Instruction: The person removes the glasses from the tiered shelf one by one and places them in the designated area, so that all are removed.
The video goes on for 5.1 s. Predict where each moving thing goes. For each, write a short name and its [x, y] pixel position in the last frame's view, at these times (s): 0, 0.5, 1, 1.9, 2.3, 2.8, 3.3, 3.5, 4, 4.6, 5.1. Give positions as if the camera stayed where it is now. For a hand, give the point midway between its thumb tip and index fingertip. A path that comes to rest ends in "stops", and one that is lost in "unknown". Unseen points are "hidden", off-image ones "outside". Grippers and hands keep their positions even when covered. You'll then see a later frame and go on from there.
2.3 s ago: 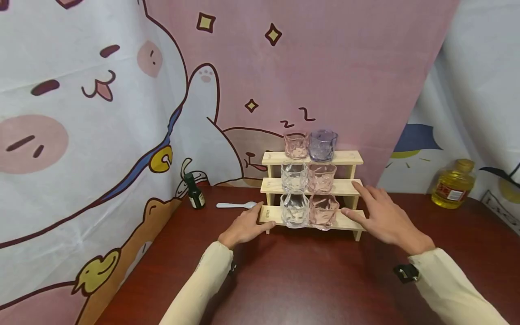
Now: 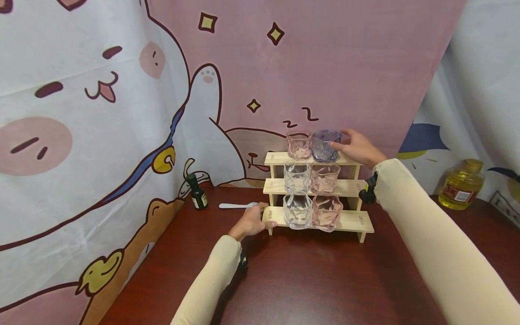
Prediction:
purple glass: [326, 146] [325, 146] [325, 146] [328, 143] [340, 141] [357, 143] [376, 149] [382, 154] [389, 163] [394, 178] [390, 193]
right hand: [340, 135] [335, 135] [333, 136] [335, 131] [346, 128] [366, 130] [385, 137] [390, 142] [398, 151] [406, 168] [400, 184]

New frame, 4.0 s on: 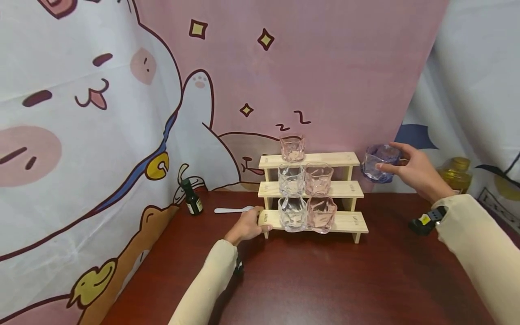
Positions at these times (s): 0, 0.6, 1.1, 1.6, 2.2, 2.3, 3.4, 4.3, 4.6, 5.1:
purple glass: [380, 163] [386, 177] [382, 192] [380, 202] [377, 204] [377, 203] [367, 204] stops
right hand: [389, 152] [397, 168] [393, 184] [388, 194] [386, 196] [385, 196] [387, 180] [366, 160] [353, 154] [334, 149]

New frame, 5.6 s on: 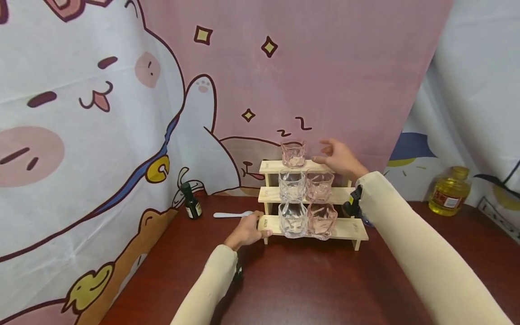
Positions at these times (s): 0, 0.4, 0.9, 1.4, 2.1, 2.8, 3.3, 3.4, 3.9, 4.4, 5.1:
pink glass: [292, 154] [292, 154] [293, 154] [292, 154] [294, 154] [298, 154] [308, 146] [312, 146] [336, 150] [367, 159] [385, 179]
right hand: [321, 149] [313, 148] [309, 145] [304, 145] [301, 145] [303, 143] [314, 136] [318, 136] [342, 136] [373, 146] [392, 168]

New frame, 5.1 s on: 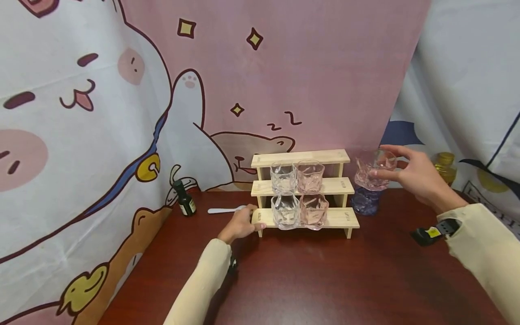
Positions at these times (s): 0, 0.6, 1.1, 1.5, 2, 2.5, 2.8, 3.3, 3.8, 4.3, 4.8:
pink glass: [374, 170] [390, 179] [399, 188] [403, 195] [402, 199] [401, 203] [399, 203] [398, 203] stops
right hand: [381, 158] [398, 167] [409, 177] [415, 185] [415, 190] [412, 194] [410, 193] [409, 193] [408, 192] [408, 193] [399, 184]

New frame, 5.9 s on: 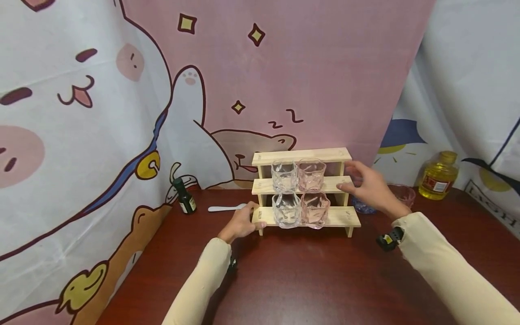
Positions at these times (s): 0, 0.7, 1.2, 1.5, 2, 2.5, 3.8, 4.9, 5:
pink glass: [311, 176] [311, 176] [311, 176] [312, 176] [311, 176] [312, 176] [329, 170] [373, 187] [376, 188]
right hand: [347, 174] [327, 169] [319, 166] [317, 166] [315, 165] [315, 165] [332, 159] [377, 175] [378, 176]

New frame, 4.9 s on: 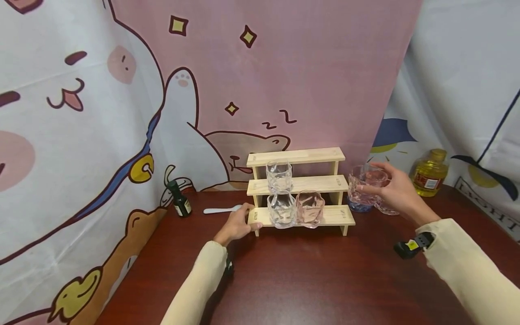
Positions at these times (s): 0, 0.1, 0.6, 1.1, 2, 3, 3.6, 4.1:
pink glass: [366, 185] [370, 187] [376, 198] [376, 208] [373, 217] stops
right hand: [369, 173] [371, 175] [378, 186] [379, 200] [376, 209] [372, 210] [376, 209] [381, 209]

